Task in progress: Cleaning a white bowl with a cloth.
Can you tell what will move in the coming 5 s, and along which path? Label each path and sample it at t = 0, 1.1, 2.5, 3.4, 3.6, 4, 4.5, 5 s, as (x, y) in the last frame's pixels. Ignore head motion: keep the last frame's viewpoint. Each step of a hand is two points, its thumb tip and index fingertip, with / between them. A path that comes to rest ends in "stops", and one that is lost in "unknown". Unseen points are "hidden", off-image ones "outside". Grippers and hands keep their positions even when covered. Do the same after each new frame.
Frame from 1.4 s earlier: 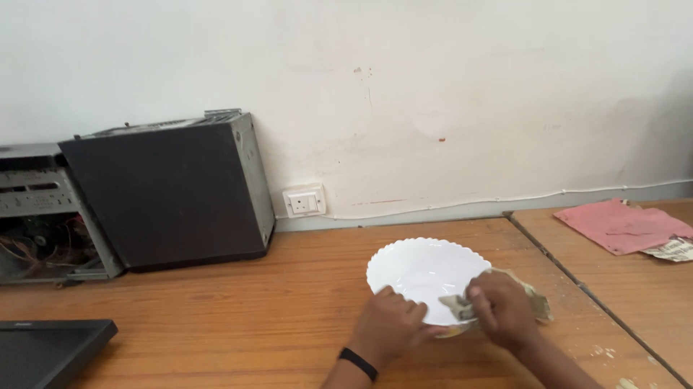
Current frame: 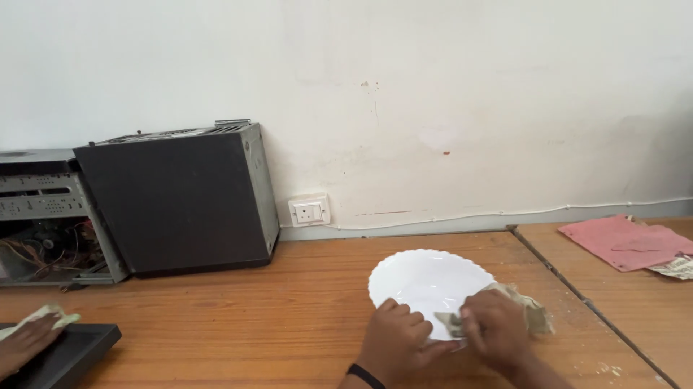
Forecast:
white scalloped bowl with yellow flowers: (432, 292) (418, 289) (422, 285) (441, 310) (443, 306) (418, 281) (435, 324) (416, 299)
grey-green cleaning cloth: (500, 310) (466, 318) (502, 308) (485, 260) (505, 272) (465, 353) (505, 345) (467, 355)
left hand: (452, 348)/(417, 343) (446, 345)/(421, 336) (448, 334)/(429, 337) (422, 297)/(416, 318) (393, 281)/(409, 300) (346, 274)/(365, 267) (369, 277)/(390, 280) (348, 297)/(370, 290)
right hand: (465, 306)/(466, 322) (456, 310)/(464, 325) (441, 314)/(445, 323) (499, 275)/(487, 255) (509, 273)/(486, 274) (496, 280)/(470, 283) (496, 278)/(474, 296) (487, 293)/(459, 301)

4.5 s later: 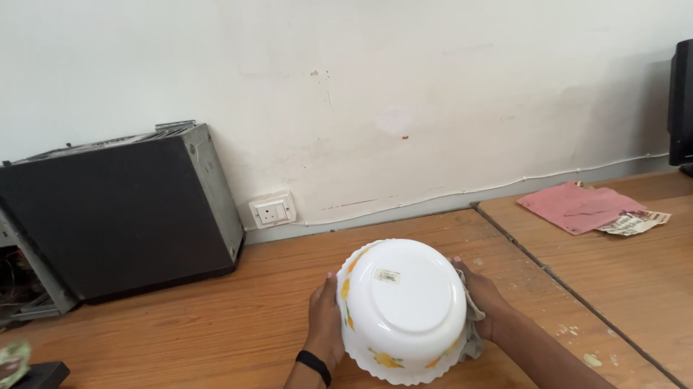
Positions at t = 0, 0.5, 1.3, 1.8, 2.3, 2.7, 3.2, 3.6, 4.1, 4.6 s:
white scalloped bowl with yellow flowers: (403, 310) (383, 288) (381, 284) (398, 305) (379, 286) (390, 295) (393, 305) (387, 306) (392, 301) (400, 305)
grey-green cleaning cloth: (471, 321) (436, 336) (428, 336) (460, 310) (431, 331) (469, 324) (466, 266) (400, 285) (423, 268) (385, 257)
left hand: (333, 272)/(355, 272) (316, 294)/(338, 284) (318, 301)/(337, 289) (330, 299)/(353, 295) (314, 299)/(335, 289) (324, 296)/(345, 293) (328, 296)/(347, 294) (334, 294)/(355, 290) stops
right hand: (457, 257)/(439, 278) (450, 274)/(425, 284) (447, 276)/(421, 285) (457, 268)/(440, 277) (442, 271)/(418, 279) (447, 271)/(443, 296) (482, 242)/(461, 249) (395, 292)/(385, 279) (424, 275)/(422, 261) (372, 270)/(367, 254)

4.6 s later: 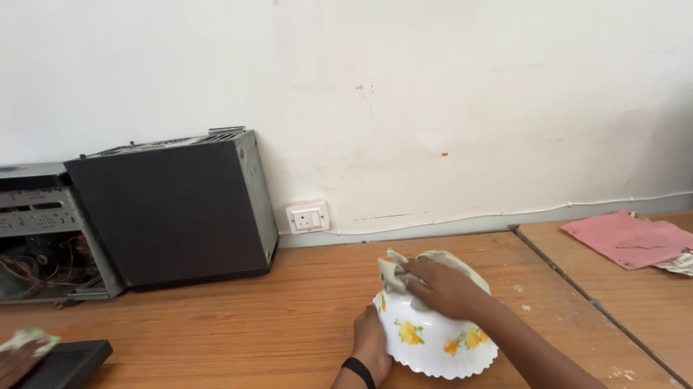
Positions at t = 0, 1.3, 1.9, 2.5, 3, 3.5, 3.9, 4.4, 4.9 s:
white scalloped bowl with yellow flowers: (434, 322) (432, 318) (435, 317) (414, 295) (442, 326) (424, 303) (446, 341) (413, 301) (443, 332)
grey-green cleaning cloth: (422, 270) (407, 256) (484, 276) (481, 319) (505, 314) (491, 320) (504, 306) (471, 330) (504, 317)
left hand: (370, 303)/(392, 300) (363, 303)/(389, 302) (365, 295)/(393, 298) (344, 301)/(368, 291) (366, 301)/(393, 300) (355, 306)/(376, 297) (374, 300)/(400, 304) (348, 314)/(369, 302) (373, 303)/(397, 305)
right hand: (409, 282)/(403, 266) (412, 259)/(412, 261) (488, 281)/(480, 278) (483, 293)/(457, 287) (488, 291)/(467, 296) (489, 291)/(463, 289) (490, 294)/(469, 302) (478, 296)/(450, 291) (484, 293)/(464, 300)

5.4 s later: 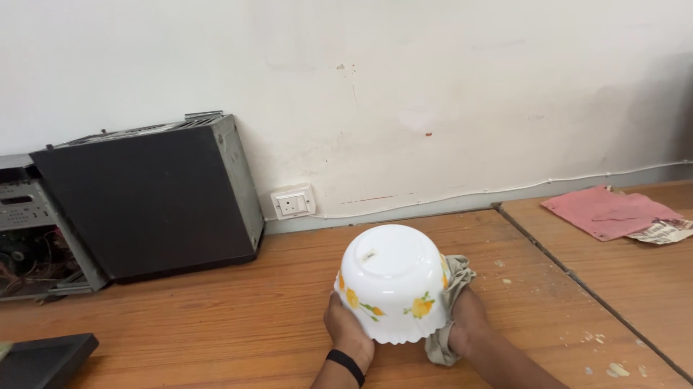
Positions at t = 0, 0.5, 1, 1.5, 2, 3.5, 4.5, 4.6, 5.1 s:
white scalloped bowl with yellow flowers: (393, 283) (410, 308) (416, 301) (397, 292) (408, 302) (405, 272) (396, 272) (398, 274) (421, 301)
grey-green cleaning cloth: (452, 303) (468, 289) (476, 291) (457, 284) (470, 299) (468, 263) (394, 318) (389, 325) (399, 300)
left hand: (331, 294)/(352, 286) (347, 289)/(368, 288) (343, 287)/(368, 284) (326, 293)/(352, 289) (334, 286)/(364, 282) (338, 272)/(361, 274) (348, 277)/(359, 279) (349, 290)/(355, 281) (367, 300)/(377, 277)
right hand: (456, 271)/(434, 271) (455, 272)/(435, 278) (465, 270)/(443, 275) (456, 270)/(437, 272) (457, 271)/(437, 276) (455, 253)/(444, 255) (383, 347)/(383, 331) (382, 347)/(384, 334) (426, 284)/(427, 265)

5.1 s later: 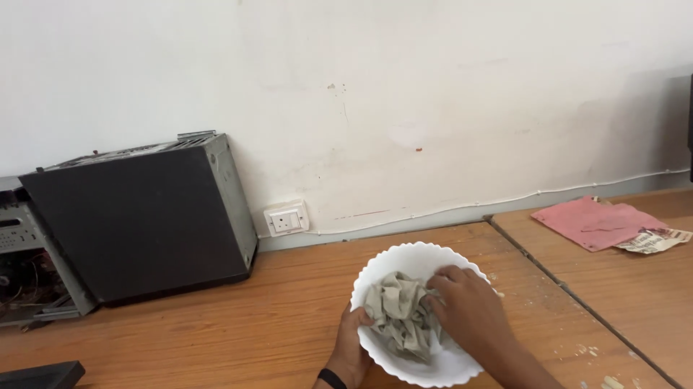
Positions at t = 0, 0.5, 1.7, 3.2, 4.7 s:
white scalloped bowl with yellow flowers: (422, 313) (434, 316) (440, 318) (441, 319) (432, 303)
grey-green cleaning cloth: (401, 313) (398, 319) (401, 320) (431, 315) (411, 335)
right hand: (427, 296)/(428, 277) (414, 330)/(408, 296) (413, 327)/(397, 324) (432, 317)/(425, 313) (418, 333)/(434, 346)

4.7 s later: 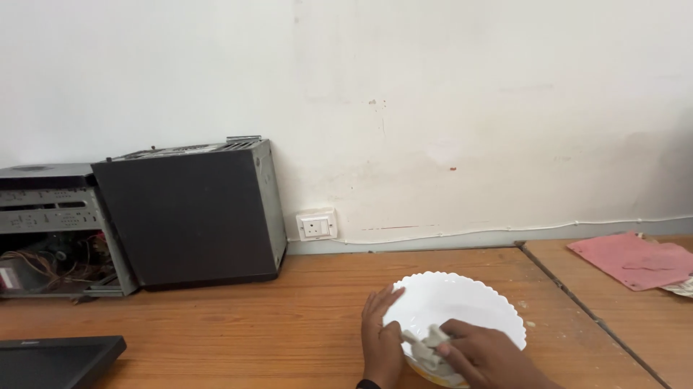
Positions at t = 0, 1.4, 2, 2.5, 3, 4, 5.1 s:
white scalloped bowl with yellow flowers: (455, 322) (428, 301) (428, 306) (422, 307) (421, 303) (430, 306) (424, 297)
grey-green cleaning cloth: (432, 351) (447, 324) (460, 326) (458, 319) (446, 323) (457, 325) (447, 317)
left hand: (392, 327)/(404, 292) (448, 337)/(416, 324) (410, 330)/(400, 334) (429, 357)/(407, 331) (435, 354)/(410, 343) (434, 352)/(403, 349) (438, 340)/(415, 340)
right hand: (440, 350)/(454, 365) (456, 351)/(448, 329) (473, 351)/(460, 329) (472, 346)/(464, 327) (457, 349)/(449, 334) (469, 353)/(459, 331) (460, 345)/(452, 327)

